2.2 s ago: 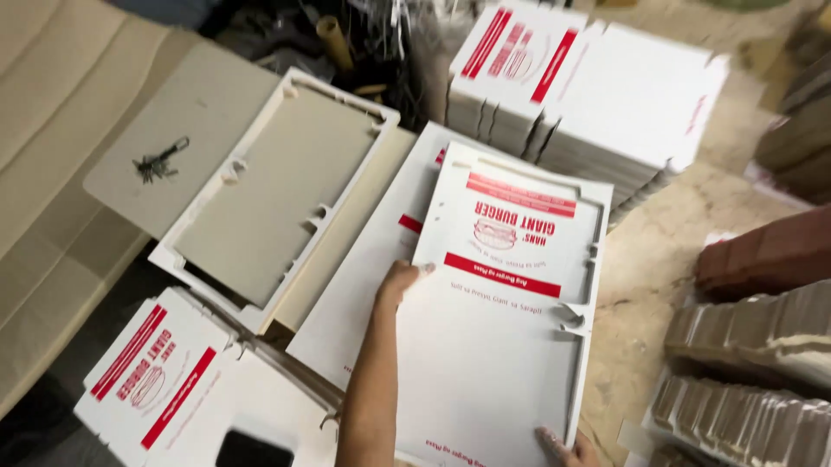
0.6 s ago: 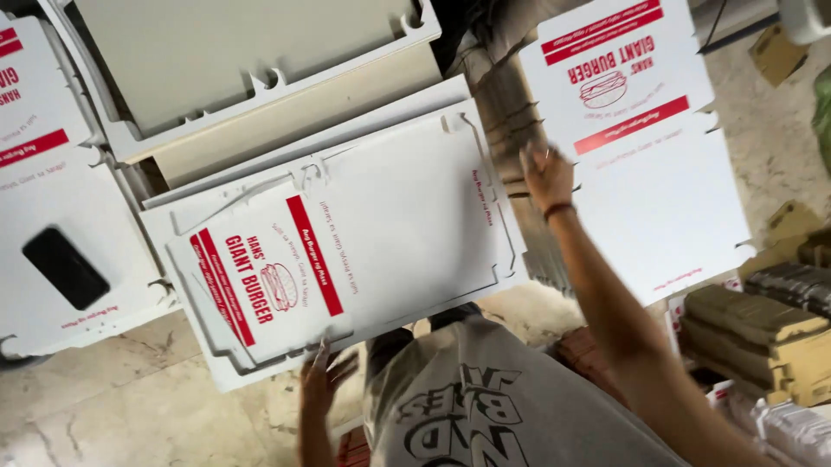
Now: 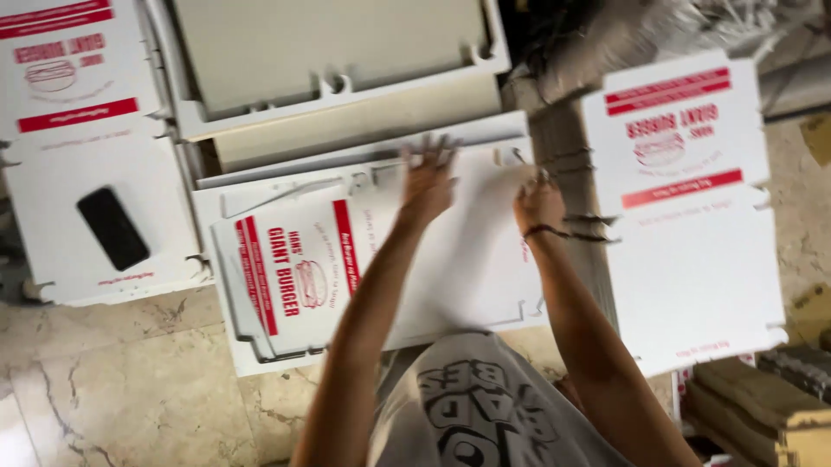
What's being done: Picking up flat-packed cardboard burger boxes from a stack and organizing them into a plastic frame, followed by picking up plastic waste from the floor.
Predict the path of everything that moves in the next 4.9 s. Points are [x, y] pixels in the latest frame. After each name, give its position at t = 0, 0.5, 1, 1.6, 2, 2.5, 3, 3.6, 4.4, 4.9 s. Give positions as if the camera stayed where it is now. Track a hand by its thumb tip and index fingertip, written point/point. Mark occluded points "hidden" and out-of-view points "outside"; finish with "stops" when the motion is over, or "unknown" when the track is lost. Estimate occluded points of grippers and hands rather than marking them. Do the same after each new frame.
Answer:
stack of white printed burger box sheets: [377, 253] [377, 260] [374, 255] [367, 246] [385, 239] [397, 237] [400, 230] [411, 239] [392, 251] [395, 256]
left hand: [457, 182]/[460, 145] [503, 168]/[506, 165] [478, 211]/[506, 170] [496, 265]/[524, 236] [520, 297]/[536, 257] [508, 299]/[525, 264] [521, 297]/[533, 253] [510, 296]/[537, 257] [434, 303]/[448, 274] [377, 323]/[419, 283]
right hand: [523, 183]/[533, 178] [525, 194]/[546, 197] [527, 213]/[540, 201] [542, 258]/[543, 260] [545, 285]/[557, 289] [534, 307]/[555, 325] [545, 303]/[532, 306] [535, 300]/[527, 314] [530, 338]/[521, 334] [429, 329]/[433, 325]

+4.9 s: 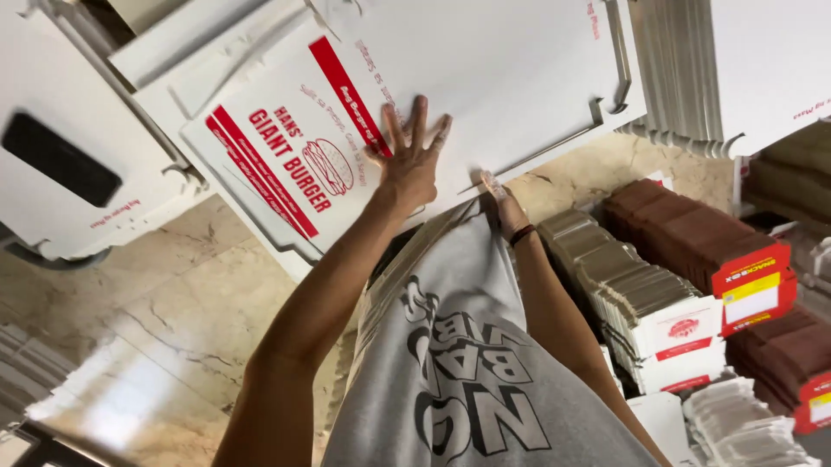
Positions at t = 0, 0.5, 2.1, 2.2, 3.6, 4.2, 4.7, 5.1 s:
stack of white printed burger box sheets: [409, 97] [422, 123] [411, 103] [409, 93] [400, 88] [392, 99] [392, 89] [370, 93]
left hand: [411, 185]/[448, 123] [408, 179]/[450, 118] [182, 92]/[168, 89] [208, 93]/[192, 67] [179, 100]/[172, 84] [195, 159]/[117, 143] [215, 197]/[197, 185] [193, 215]/[190, 204]
right hand: [474, 176]/[475, 173] [475, 224]/[462, 209] [452, 197]/[449, 213] [478, 188]/[471, 206] [521, 42]/outside [262, 51]/[250, 27] [268, 36]/[253, 24] [264, 33]/[235, 23]

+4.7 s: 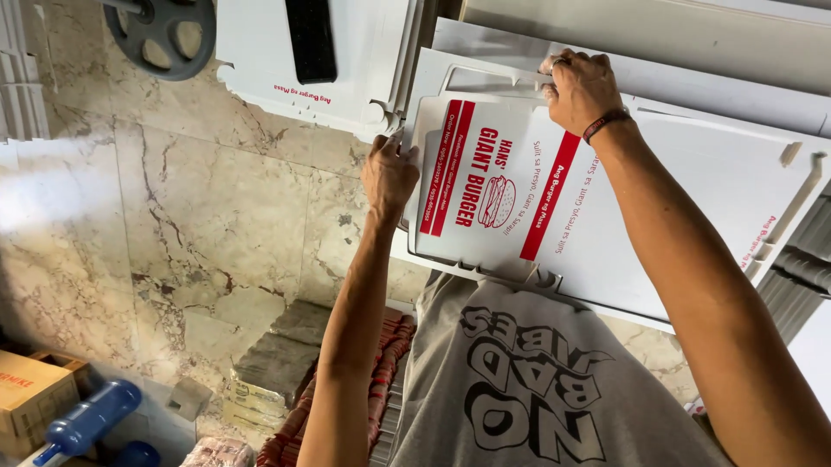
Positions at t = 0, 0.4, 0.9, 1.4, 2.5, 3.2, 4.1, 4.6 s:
stack of white printed burger box sheets: [604, 195] [606, 192] [599, 199] [592, 191] [586, 195] [589, 195] [591, 191] [596, 188]
left hand: [410, 151]/[403, 131] [416, 161]/[418, 151] [409, 159]/[398, 142] [428, 158]/[405, 129] [459, 76]/[457, 67] [444, 77]/[439, 72] [444, 83]/[452, 71] [458, 76]/[463, 58]
right hand: [548, 88]/[544, 72] [551, 86]/[539, 64] [531, 95]/[537, 73] [538, 95]/[543, 80] [536, 92]/[545, 83] [543, 97]/[545, 92] [536, 96]/[549, 91] [540, 87]/[542, 79]

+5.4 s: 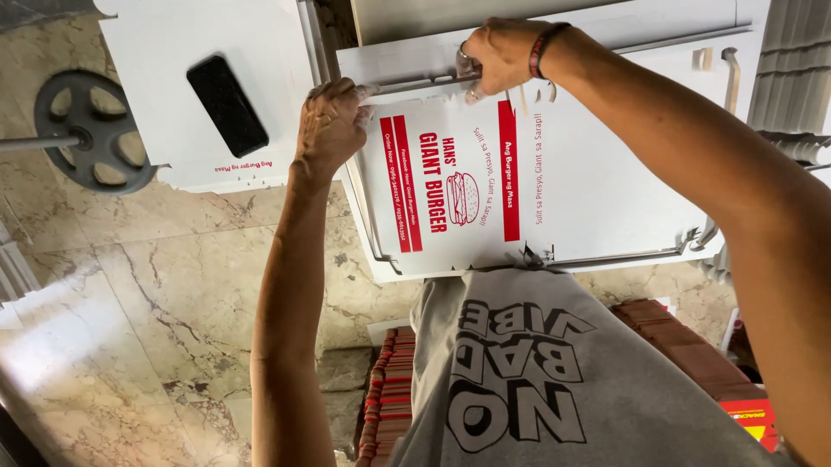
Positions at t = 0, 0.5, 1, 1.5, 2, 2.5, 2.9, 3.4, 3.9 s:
stack of white printed burger box sheets: [545, 162] [541, 176] [539, 172] [542, 181] [543, 177] [547, 175] [547, 168] [534, 165] [532, 158]
bunch of white cardboard trim strips: hidden hidden hidden hidden hidden [515, 93] [514, 100] [533, 103] [534, 113]
left hand: [364, 108]/[377, 88] [382, 123]/[384, 109] [380, 137]/[387, 122] [379, 128]/[384, 114] [395, 137]/[391, 110] [363, 133]/[364, 109] [361, 135]/[368, 116] [368, 129]/[367, 116] [367, 140]/[370, 129]
right hand: [468, 102]/[470, 74] [472, 101]/[472, 98] [470, 109]/[465, 98] [478, 114]/[473, 97] [471, 119]/[477, 103] [478, 110]/[469, 95] [497, 122]/[507, 91] [619, 104]/[628, 89] [685, 106]/[684, 95]

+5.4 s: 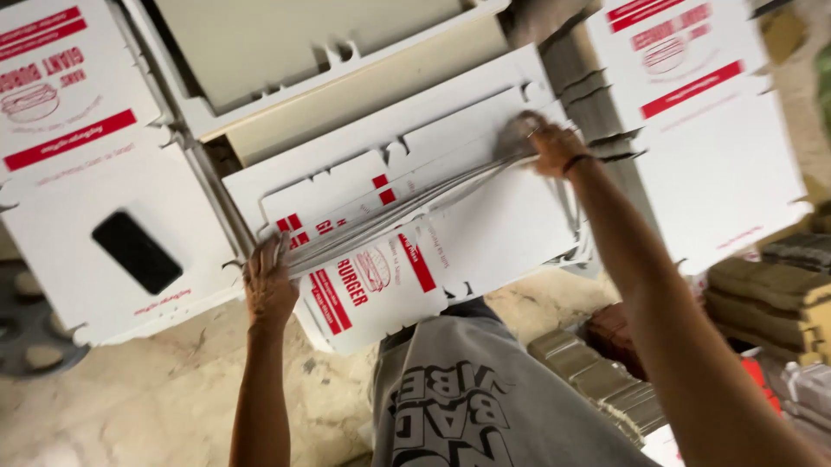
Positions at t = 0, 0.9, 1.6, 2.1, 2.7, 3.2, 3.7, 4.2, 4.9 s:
bunch of white cardboard trim strips: [415, 208] [472, 323] [485, 353] [665, 362] outside outside outside outside outside
left hand: [297, 275]/[284, 233] [366, 416]/[367, 401] [435, 363]/[433, 362] unknown
right hand: [533, 162]/[526, 130] [581, 303]/[576, 300] [529, 376]/[540, 362] [659, 368]/[653, 377] outside outside outside outside outside

